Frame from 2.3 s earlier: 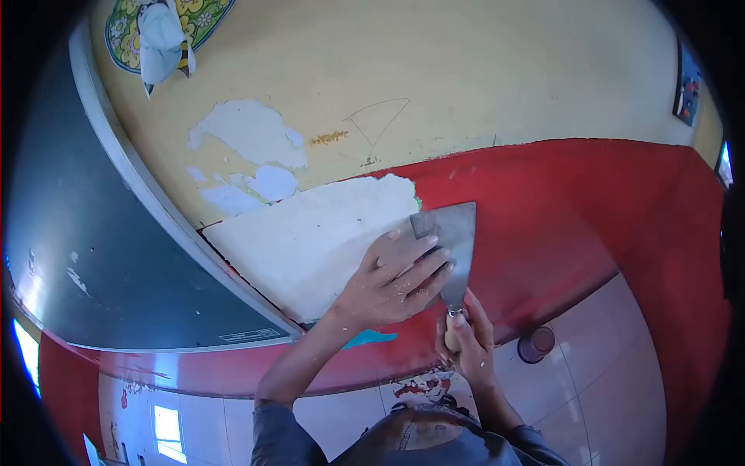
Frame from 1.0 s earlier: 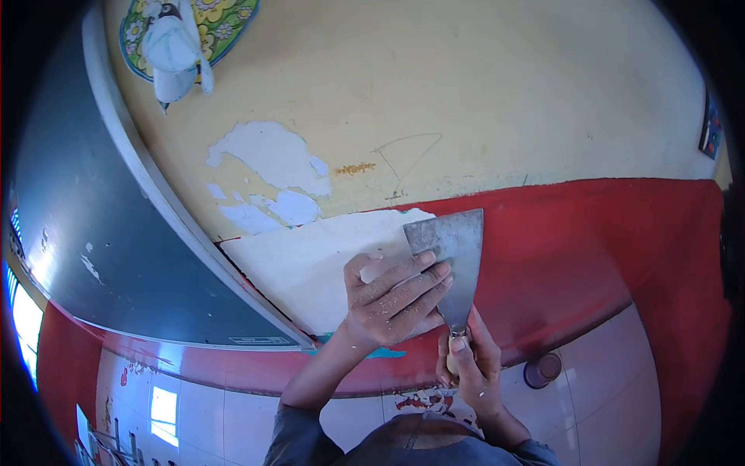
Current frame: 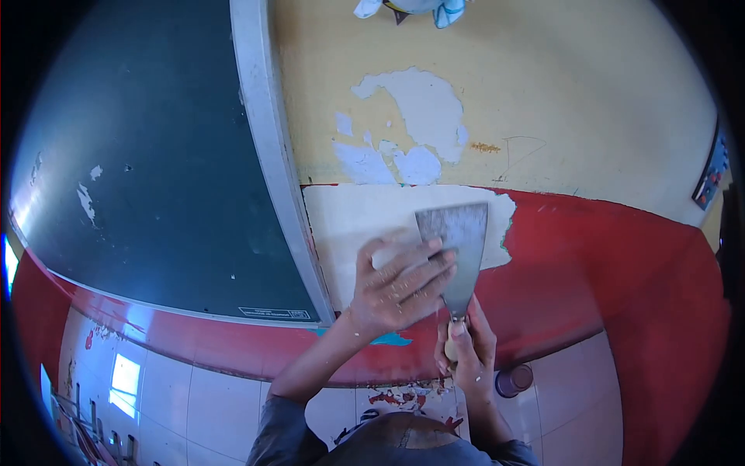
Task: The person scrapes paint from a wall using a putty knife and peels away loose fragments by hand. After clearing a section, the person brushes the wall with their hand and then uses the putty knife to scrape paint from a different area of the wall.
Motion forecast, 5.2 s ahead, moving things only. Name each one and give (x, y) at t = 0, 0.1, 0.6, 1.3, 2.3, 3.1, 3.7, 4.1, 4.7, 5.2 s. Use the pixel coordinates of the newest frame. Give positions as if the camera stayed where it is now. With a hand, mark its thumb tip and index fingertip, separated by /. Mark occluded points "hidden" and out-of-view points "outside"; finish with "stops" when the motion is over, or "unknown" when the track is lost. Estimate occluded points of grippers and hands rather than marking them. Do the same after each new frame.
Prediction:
metal putty knife with pale handle: (459, 266) (455, 260) (436, 250) (415, 251) (409, 321) (429, 325) (434, 326) (433, 326) (431, 326) (424, 323)
left hand: (435, 282)/(446, 273) (428, 282)/(439, 273) (408, 272)/(418, 258) (405, 297)/(418, 283) (394, 200)/(406, 176) (403, 267)/(415, 244) (329, 166)/(334, 161) (345, 178)/(341, 164) (326, 192)/(337, 196) (364, 179)/(366, 167)
right hand: (459, 323)/(457, 286) (454, 318)/(453, 278) (433, 311)/(436, 270) (417, 309)/(423, 269) (410, 359)/(412, 332) (427, 364)/(429, 340) (430, 363)/(433, 342) (430, 363)/(433, 342) (428, 365)/(431, 343) (423, 365)/(425, 341)

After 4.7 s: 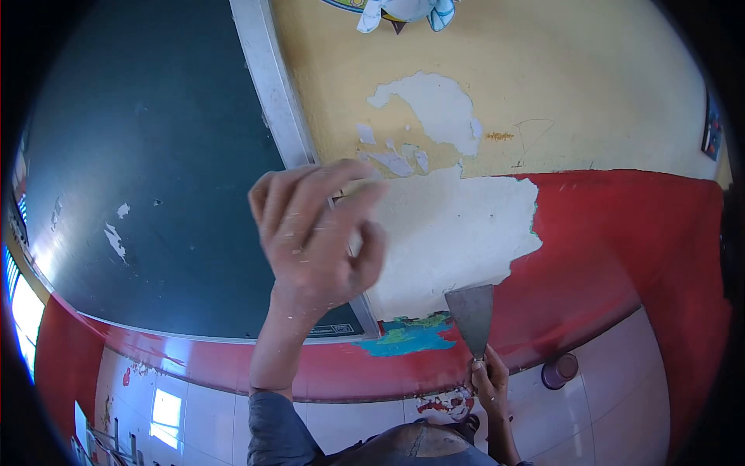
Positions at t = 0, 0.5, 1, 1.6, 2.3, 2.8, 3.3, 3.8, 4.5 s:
metal putty knife with pale handle: (474, 323) (467, 321) (468, 321) (472, 320) (472, 316) (476, 299) (478, 289) (455, 263) (402, 224)
left hand: (360, 199)/(371, 201) (393, 184)/(393, 171) (387, 171)/(394, 157) (398, 180)/(401, 178) (374, 183)/(374, 182) (385, 189)/(379, 157) (343, 165)/(348, 142) (326, 166)/(349, 137) (314, 179)/(343, 145)
right hand: (475, 362)/(475, 340) (471, 362)/(470, 339) (470, 364)/(471, 339) (474, 363)/(474, 337) (478, 357)/(476, 332) (477, 337)/(473, 316) (481, 326)/(474, 311) (458, 312)/(451, 286) (398, 275)/(401, 242)

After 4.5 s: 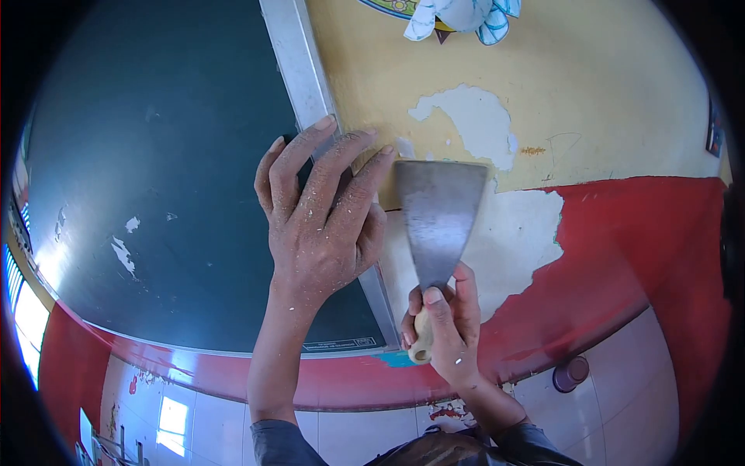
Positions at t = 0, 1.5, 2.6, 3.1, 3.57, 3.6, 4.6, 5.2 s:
metal putty knife with pale handle: (436, 239) (482, 170) (475, 178) (470, 177) (448, 191) (458, 178) (483, 145) (500, 144)
left hand: (349, 194)/(382, 159) (403, 233)/(399, 201) (402, 233)/(395, 210) (403, 233)/(391, 214) (403, 233)/(391, 214) (403, 233)/(391, 214) (397, 230)/(398, 216) unknown
right hand: (435, 291)/(435, 258) (508, 178)/(500, 124) (502, 177)/(495, 128) (503, 173)/(494, 127) (493, 179)/(470, 132) (491, 181)/(467, 136) (506, 167)/(478, 126) (523, 154)/(506, 105)

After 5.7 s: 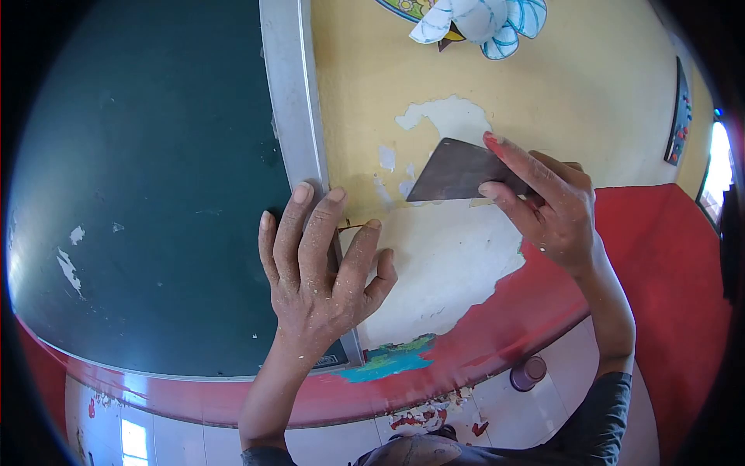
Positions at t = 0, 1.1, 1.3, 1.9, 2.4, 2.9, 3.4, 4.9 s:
metal putty knife with pale handle: (473, 174) (493, 151) (502, 144) (496, 157) (489, 162) (512, 171) (472, 182) (512, 150)
left hand: (374, 246)/(373, 227) (374, 245)/(371, 226) (372, 249)/(367, 224) (403, 253)/(405, 193) (405, 253)/(407, 187) (402, 251)/(414, 209) (393, 268)/(394, 227) (386, 267)/(394, 223)
right hand: (493, 184)/(485, 134) (514, 166)/(517, 110) (516, 172)/(519, 117) (502, 180)/(513, 123) (496, 183)/(506, 126) (514, 182)/(526, 132) (505, 184)/(506, 131) (516, 186)/(518, 138)

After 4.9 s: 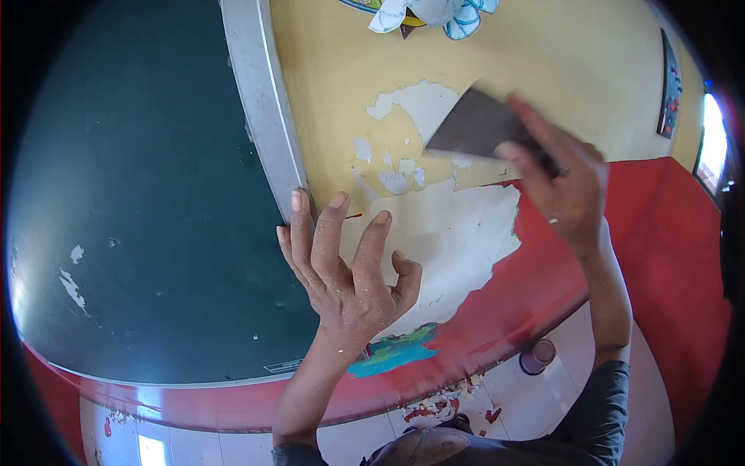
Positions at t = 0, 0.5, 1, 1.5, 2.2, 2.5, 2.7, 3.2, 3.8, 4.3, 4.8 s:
metal putty knife with pale handle: (491, 130) (491, 142) (491, 144) (487, 144) (467, 156) (459, 181) (484, 155) (473, 170) (534, 115) (513, 119) (524, 110)
right hand: (499, 166)/(496, 117) (508, 160)/(512, 106) (513, 153)/(516, 101) (514, 148)/(521, 94) (495, 164)/(496, 114) (502, 174)/(494, 123) (510, 167)/(509, 113) (504, 175)/(503, 127) (513, 147)/(523, 93) (503, 151)/(503, 101) (521, 142)/(522, 85)

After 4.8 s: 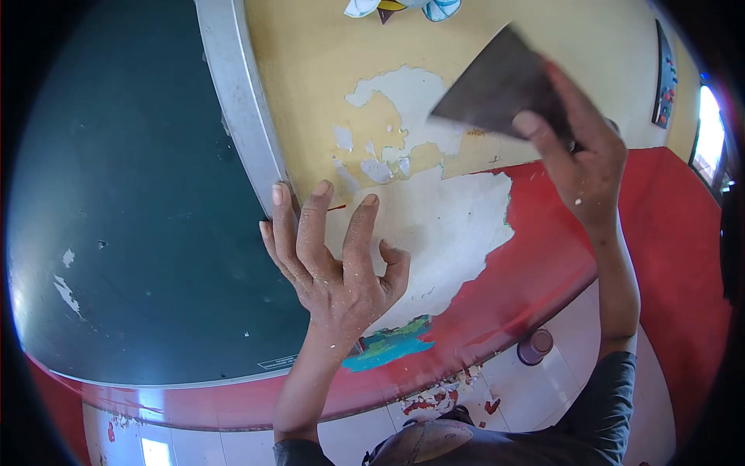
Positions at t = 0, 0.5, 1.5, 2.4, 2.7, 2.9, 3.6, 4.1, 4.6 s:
metal putty knife with pale handle: (512, 93) (496, 98) (456, 156) (440, 171) (450, 187) (441, 180) (434, 188) (458, 195) (428, 178)
right hand: (510, 126)/(509, 68) (509, 124)/(512, 72) (477, 175)/(481, 119) (457, 193)/(473, 138) (460, 210)/(476, 162) (447, 202)/(469, 152) (432, 211)/(455, 154) (464, 216)/(480, 164) (430, 201)/(449, 147)

